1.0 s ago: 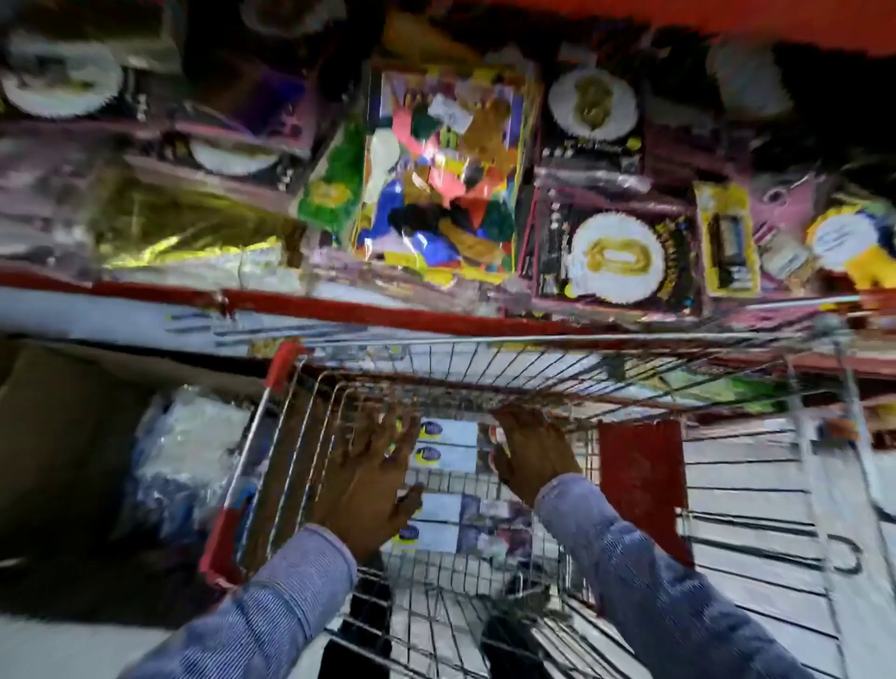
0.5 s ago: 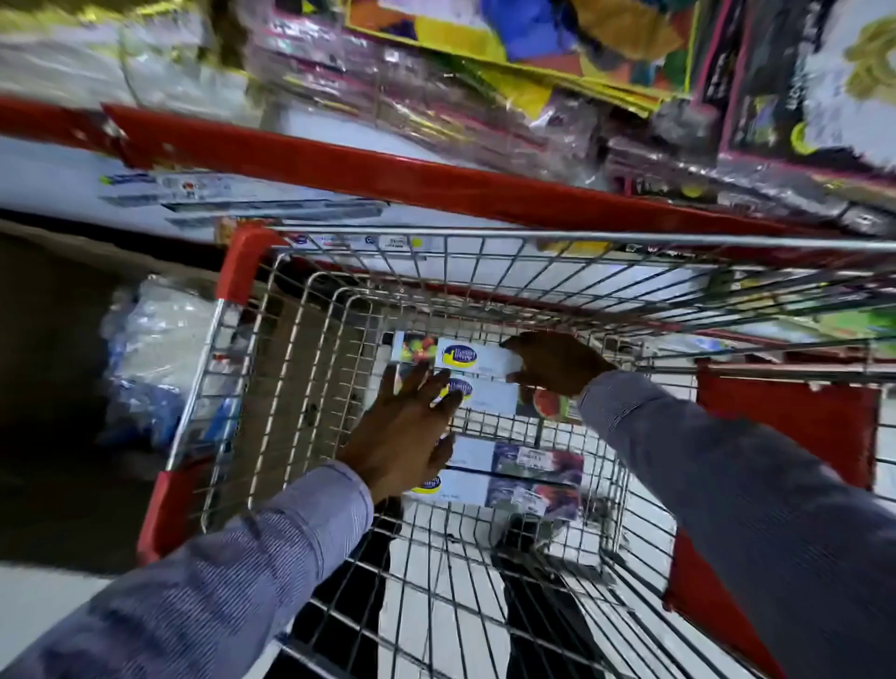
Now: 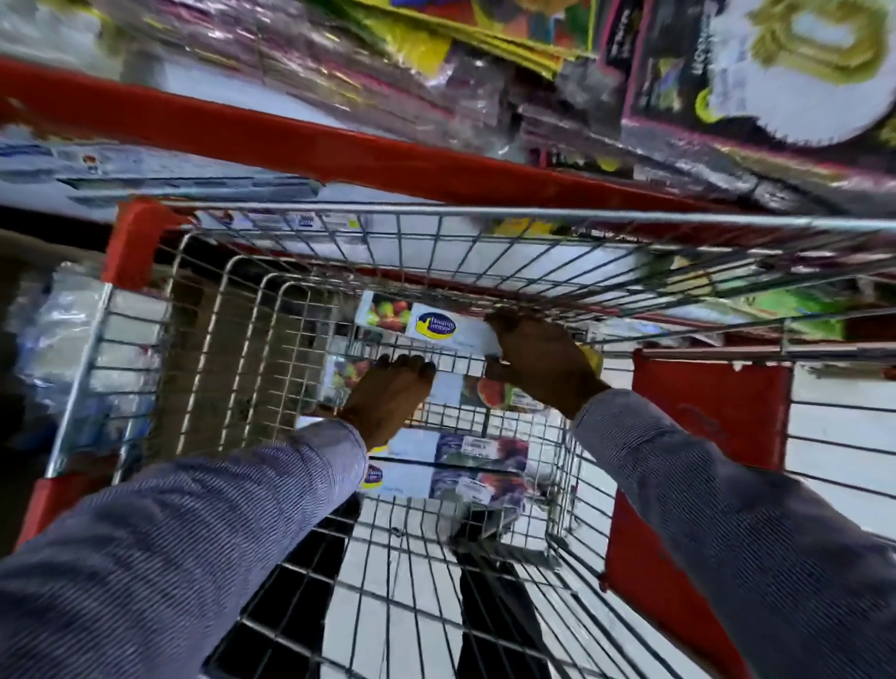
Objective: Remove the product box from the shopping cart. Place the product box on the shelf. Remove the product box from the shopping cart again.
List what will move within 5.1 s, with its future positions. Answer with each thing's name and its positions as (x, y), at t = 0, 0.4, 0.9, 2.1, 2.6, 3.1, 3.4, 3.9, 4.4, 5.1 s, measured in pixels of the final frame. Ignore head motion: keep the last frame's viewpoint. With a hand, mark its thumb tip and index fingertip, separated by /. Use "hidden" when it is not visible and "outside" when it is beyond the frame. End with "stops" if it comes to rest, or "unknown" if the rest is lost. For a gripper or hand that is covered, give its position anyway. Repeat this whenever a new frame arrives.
white wrap box with fruit pictures: (462, 332) (471, 295) hidden hidden hidden hidden hidden hidden hidden hidden
white wrap box with fruit pictures: (434, 388) (436, 427) hidden hidden hidden hidden hidden hidden hidden hidden
white and purple wrap box: (420, 445) (420, 445) (420, 445) (420, 445) (420, 445) (420, 445) (420, 445) (420, 445) (411, 442) (440, 389)
left hand: (388, 391)/(424, 358) (403, 454)/(437, 365) unknown
right hand: (490, 365)/(496, 313) (516, 345)/(517, 275) unknown

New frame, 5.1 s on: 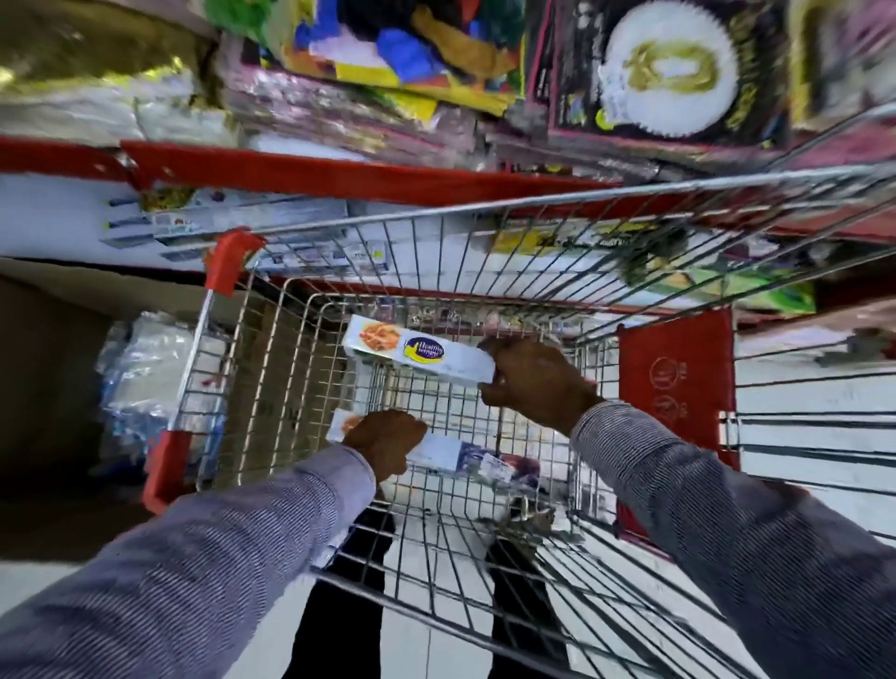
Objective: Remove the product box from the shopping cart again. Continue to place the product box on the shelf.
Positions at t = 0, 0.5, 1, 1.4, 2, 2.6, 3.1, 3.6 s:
white and purple wrap box: (455, 360) outside hidden hidden hidden hidden hidden hidden
white and purple wrap box: (434, 451) (457, 214) hidden hidden hidden hidden hidden hidden
left hand: (400, 453)/(419, 422) (339, 313)/(374, 140) unknown
right hand: (479, 387)/(479, 346) outside unknown

